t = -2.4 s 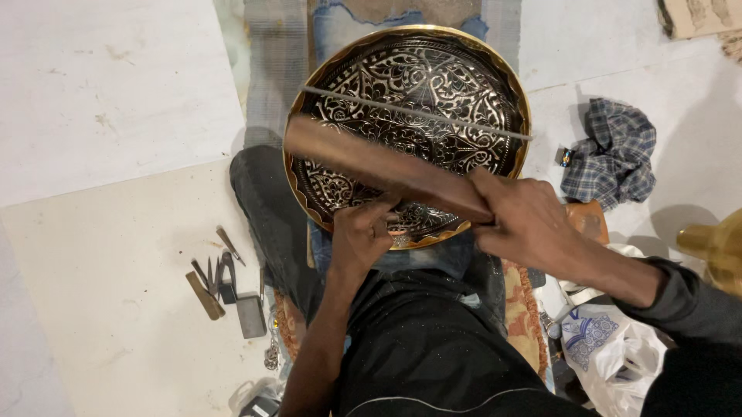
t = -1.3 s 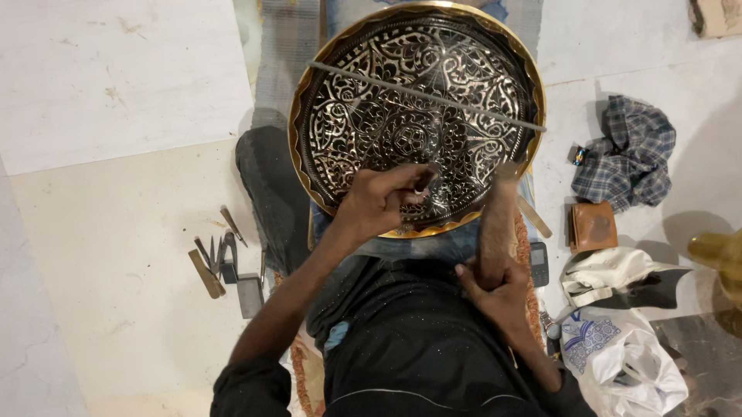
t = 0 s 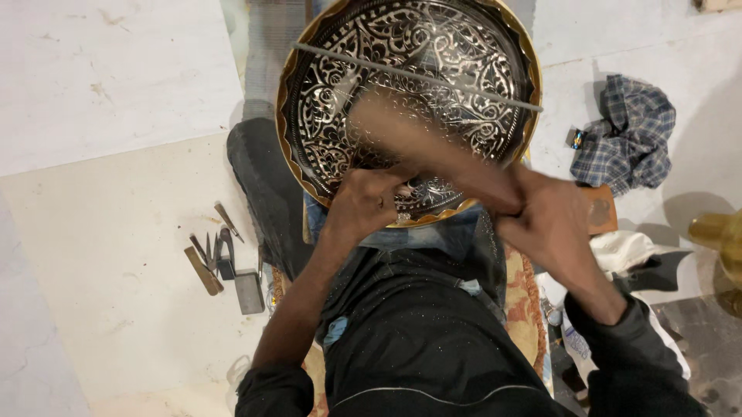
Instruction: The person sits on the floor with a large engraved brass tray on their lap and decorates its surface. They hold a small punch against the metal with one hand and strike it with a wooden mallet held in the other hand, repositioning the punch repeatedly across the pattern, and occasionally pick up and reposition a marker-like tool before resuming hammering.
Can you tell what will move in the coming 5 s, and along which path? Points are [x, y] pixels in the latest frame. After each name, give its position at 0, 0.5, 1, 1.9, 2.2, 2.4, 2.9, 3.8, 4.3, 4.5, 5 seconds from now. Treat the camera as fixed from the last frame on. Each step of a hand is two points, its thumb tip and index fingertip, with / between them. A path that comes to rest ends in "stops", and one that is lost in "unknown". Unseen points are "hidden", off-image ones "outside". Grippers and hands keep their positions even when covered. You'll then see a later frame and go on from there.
wooden mallet stick: [438, 156] [436, 163] [438, 160] [430, 155] [434, 151] [457, 126] [511, 95] [415, 155] [501, 163] [487, 209] [472, 188]
small dark metal punch: hidden hidden hidden hidden hidden [417, 167] [421, 167] [371, 175] [335, 180] [358, 183] [415, 174]
left hand: [388, 197]/[410, 171] [390, 195]/[410, 176] [399, 190]/[413, 177] [396, 189]/[415, 165] [397, 192]/[415, 164] [396, 199]/[417, 162] [396, 201]/[413, 162] [392, 194]/[410, 174] [356, 184]/[350, 167] [372, 198]/[374, 174] [385, 188]/[412, 162]
right hand: [500, 219]/[507, 187] [504, 218]/[514, 192] [513, 215]/[518, 188] [507, 204]/[509, 170] [510, 202]/[516, 176] [497, 204]/[506, 174] [496, 193]/[502, 168] [494, 208]/[500, 183] [456, 236]/[469, 226] [444, 267]/[455, 256] [447, 253]/[467, 235]

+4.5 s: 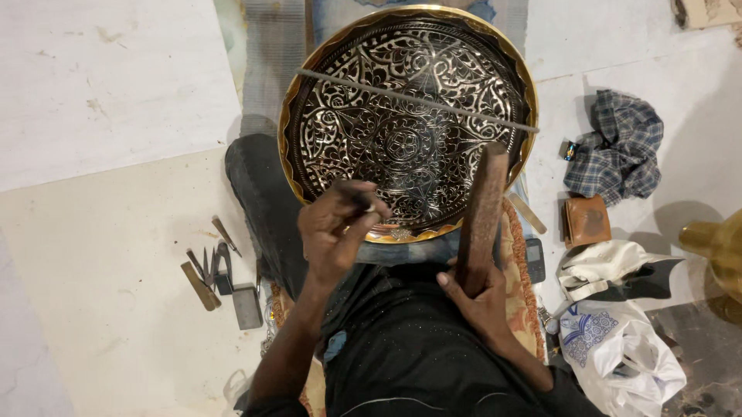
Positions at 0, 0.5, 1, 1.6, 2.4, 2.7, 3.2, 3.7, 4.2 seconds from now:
wooden mallet stick: [483, 220] [468, 199] [425, 175] [420, 151] [417, 160] [446, 135] [498, 117] [527, 133] [433, 164]
small dark metal punch: [357, 198] [413, 187] hidden hidden hidden [420, 184] [425, 185] [428, 187] hidden
left hand: [371, 213]/[373, 190] [382, 201]/[409, 176] [392, 213]/[410, 182] [387, 202]/[405, 177] [389, 206]/[409, 176] [390, 211]/[412, 177] [392, 204]/[418, 179] [387, 204]/[416, 178] [393, 203]/[415, 181]
right hand: [442, 278]/[452, 266] [445, 265]/[465, 247] [512, 234]/[519, 200] [495, 225]/[504, 191] [500, 229]/[505, 190] [493, 219]/[504, 183] [501, 219]/[506, 180] [507, 221]/[514, 191] [508, 233]/[511, 199]

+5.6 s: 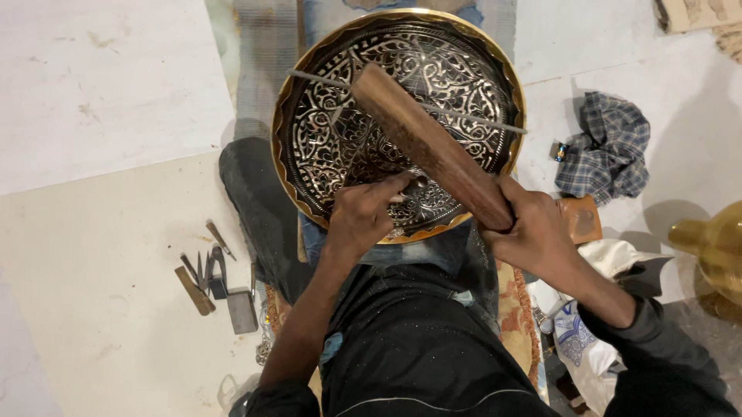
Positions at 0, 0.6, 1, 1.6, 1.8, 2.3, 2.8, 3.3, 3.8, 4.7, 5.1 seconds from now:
wooden mallet stick: [434, 147] [413, 158] [408, 153] [462, 112] [426, 143] [463, 177] [492, 131] [440, 138] [417, 154] [462, 110] [455, 126]
small dark metal punch: [416, 182] hidden hidden [419, 179] [416, 176] [363, 162] [414, 168] [416, 169] [418, 170] [421, 170] [425, 171]
left hand: [382, 195]/[406, 174] [389, 211]/[405, 183] [385, 206]/[407, 176] [388, 214]/[404, 176] [385, 202]/[406, 174] [379, 180]/[375, 153] [394, 196]/[411, 150] [386, 181]/[409, 161] [382, 183]/[411, 162] [386, 183]/[417, 160] [394, 183]/[422, 163]
right hand: [491, 231]/[487, 191] [484, 221]/[494, 188] [488, 219]/[498, 186] [488, 214]/[495, 179] [486, 220]/[495, 189] [435, 260]/[442, 240] [436, 255]/[432, 215] [476, 219]/[481, 175] [489, 209]/[493, 177] [488, 210]/[496, 178] [480, 203]/[492, 175]

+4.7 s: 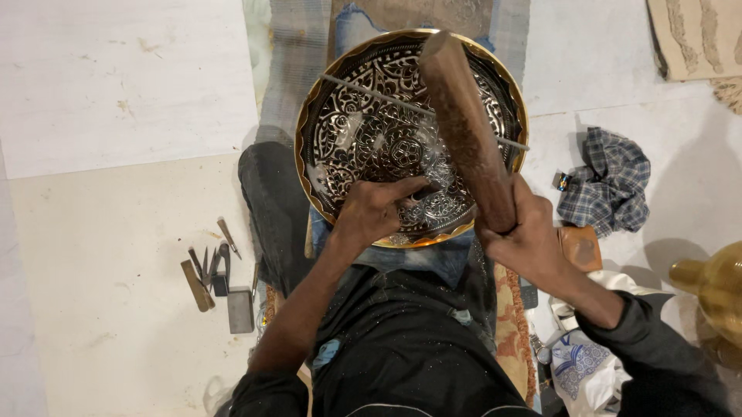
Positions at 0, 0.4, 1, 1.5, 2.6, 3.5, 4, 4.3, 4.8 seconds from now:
wooden mallet stick: [470, 133] [462, 146] [468, 165] [491, 133] [457, 155] [479, 150] [516, 158] [533, 203] [580, 247]
small dark metal punch: [428, 186] [431, 188] [420, 193] [427, 190] [428, 192] [432, 193] [432, 196] [353, 194] [247, 180]
left hand: [393, 197]/[425, 176] [401, 197]/[429, 179] [397, 199]/[420, 179] [396, 200]/[423, 180] [391, 207]/[420, 186] [397, 202]/[427, 187] [405, 205]/[430, 190] [353, 191]/[368, 186] [267, 184]/[253, 170]
right hand: [489, 229]/[499, 199] [482, 221]/[495, 195] [455, 246]/[468, 221] [480, 228]/[489, 201] [493, 234]/[503, 199] [487, 227]/[502, 202] [486, 239]/[498, 206] [462, 252]/[476, 250] [455, 256]/[477, 250]

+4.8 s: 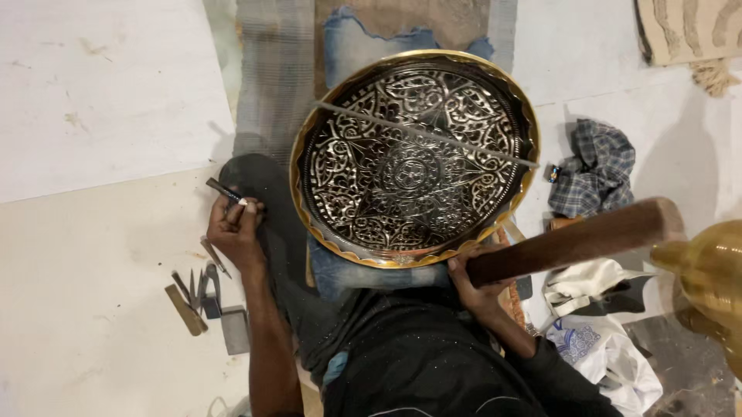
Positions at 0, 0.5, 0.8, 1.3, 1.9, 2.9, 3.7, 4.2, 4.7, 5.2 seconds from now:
wooden mallet stick: [574, 241] [582, 242] [581, 239] [527, 264] [450, 212] [455, 212] [551, 230] [483, 222] [448, 221] [436, 210]
small dark metal punch: [227, 192] [207, 214] [203, 241] [412, 201] [421, 219] hidden [438, 223] [414, 215] stops
left hand: [249, 194]/[233, 180] [230, 209]/[207, 204] [236, 236]/[215, 226] [392, 213]/[415, 188] [390, 223]/[424, 207] [392, 223]/[436, 211] [393, 226]/[437, 215] [388, 228]/[417, 199] [384, 231]/[412, 207] [387, 238]/[406, 213]
right hand: [451, 255]/[473, 248] [455, 253]/[473, 249] [452, 251]/[471, 245] [456, 270]/[464, 275] [449, 280]/[463, 270] [497, 269]/[502, 251] [483, 264]/[496, 258] [457, 274]/[469, 268] [510, 257]/[510, 240] [500, 266]/[509, 241]

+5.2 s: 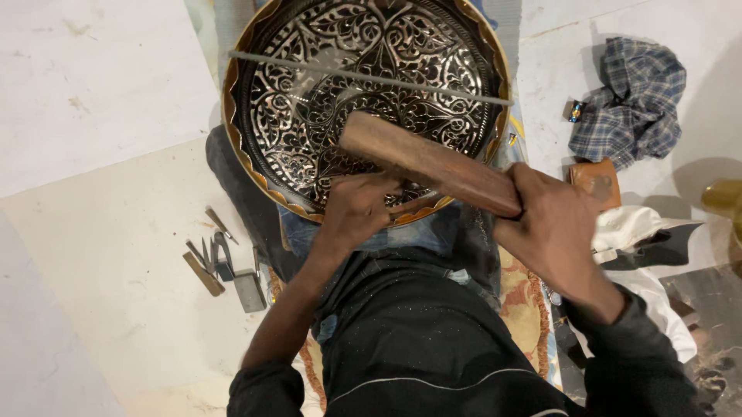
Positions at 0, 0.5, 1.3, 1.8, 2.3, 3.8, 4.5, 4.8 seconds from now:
wooden mallet stick: [432, 164] [436, 139] [417, 145] [408, 157] [401, 157] [555, 101] [484, 141] [476, 148]
small dark metal punch: [409, 173] [409, 173] hidden hidden hidden [422, 167] [426, 167] [429, 168]
left hand: [385, 198]/[402, 170] [391, 199]/[407, 160] [389, 185]/[408, 156] [386, 185]/[406, 161] [389, 193]/[406, 162] [388, 191]/[412, 160] [394, 183]/[424, 160] [394, 180]/[430, 159]
right hand: [504, 221]/[513, 193] [472, 207]/[478, 180] [499, 189]/[507, 159] [494, 193]/[503, 163] [487, 197]/[494, 163] [490, 196]/[493, 177] [491, 208]/[499, 181] [493, 213]/[499, 191]

